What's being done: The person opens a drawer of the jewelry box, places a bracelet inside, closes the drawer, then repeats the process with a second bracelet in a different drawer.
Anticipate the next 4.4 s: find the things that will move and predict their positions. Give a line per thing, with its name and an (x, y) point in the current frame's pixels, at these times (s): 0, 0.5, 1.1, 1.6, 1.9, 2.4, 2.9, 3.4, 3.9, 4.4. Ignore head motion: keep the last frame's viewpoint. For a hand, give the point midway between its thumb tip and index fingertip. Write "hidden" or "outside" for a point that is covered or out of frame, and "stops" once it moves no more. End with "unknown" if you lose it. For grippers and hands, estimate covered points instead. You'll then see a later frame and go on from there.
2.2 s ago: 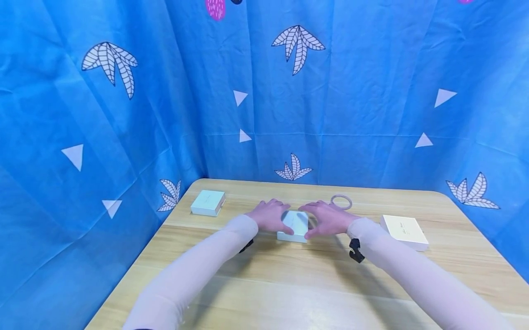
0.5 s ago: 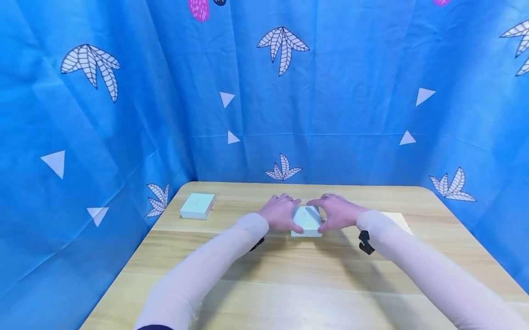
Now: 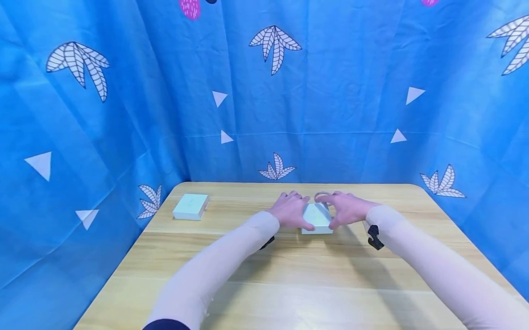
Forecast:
mint green jewelry box: (317, 218) (331, 217) (342, 220) (349, 222) (351, 222) (352, 222) (354, 223) (355, 222) (349, 222) (346, 222)
left hand: (310, 213) (324, 214) (336, 216) (343, 218) (344, 219) (347, 220) (348, 220) (347, 223) (333, 219) (306, 214)
right hand: (319, 215) (334, 215) (346, 218) (353, 220) (354, 220) (355, 220) (356, 221) (354, 220) (342, 217) (339, 210)

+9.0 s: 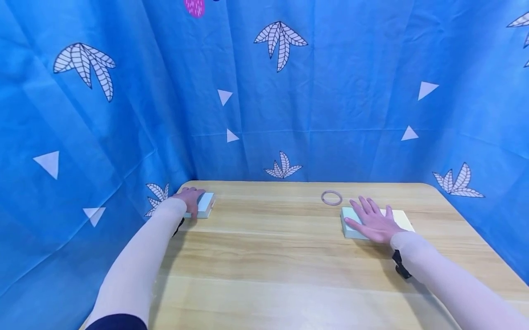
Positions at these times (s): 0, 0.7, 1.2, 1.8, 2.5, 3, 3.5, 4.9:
mint green jewelry box with sliding drawer: (199, 204) (208, 202) (219, 201) (233, 202) (249, 205) (260, 206) (271, 209) (285, 212)
left hand: (197, 205) (207, 202) (218, 201) (232, 202) (249, 205) (260, 207) (271, 209) (285, 213)

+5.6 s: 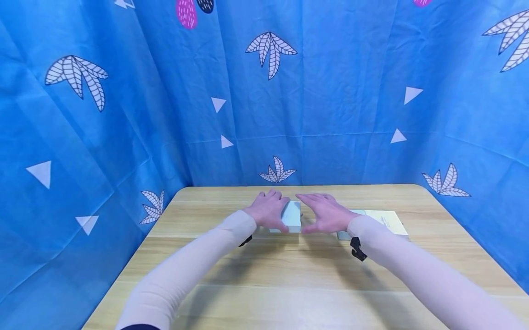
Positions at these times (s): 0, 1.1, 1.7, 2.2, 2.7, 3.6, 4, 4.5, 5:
mint green jewelry box with sliding drawer: (287, 216) (285, 218) (285, 224) stops
left hand: (286, 218) (279, 220) (280, 226) (278, 227) (285, 221) (282, 212) stops
right hand: (295, 213) (290, 216) (289, 222) stops

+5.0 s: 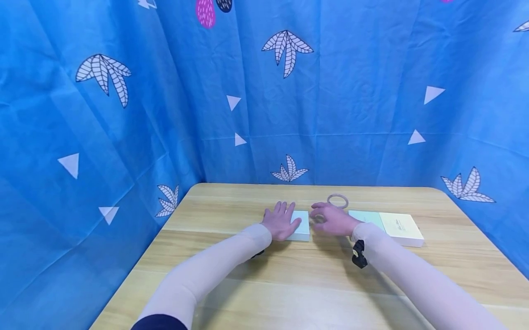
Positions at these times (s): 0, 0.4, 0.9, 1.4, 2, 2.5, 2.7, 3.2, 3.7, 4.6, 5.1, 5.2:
right hand: (308, 221) (307, 225) (306, 226) (309, 227) (312, 228) (315, 228) (318, 228) (324, 228) (329, 228) (332, 227) (328, 214) (327, 212)

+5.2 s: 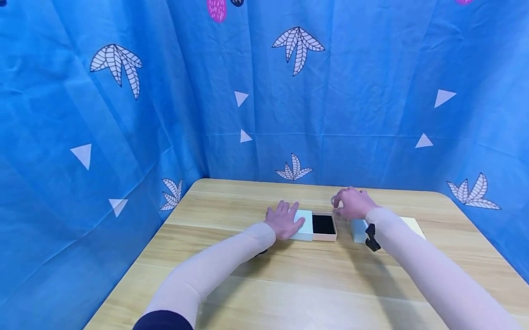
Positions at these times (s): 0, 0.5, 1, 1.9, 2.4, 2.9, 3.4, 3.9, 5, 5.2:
pale purple bracelet: (341, 202) (341, 202) (341, 202) (337, 201) (337, 200) (337, 201) (336, 203) (334, 204) (331, 211) (330, 212)

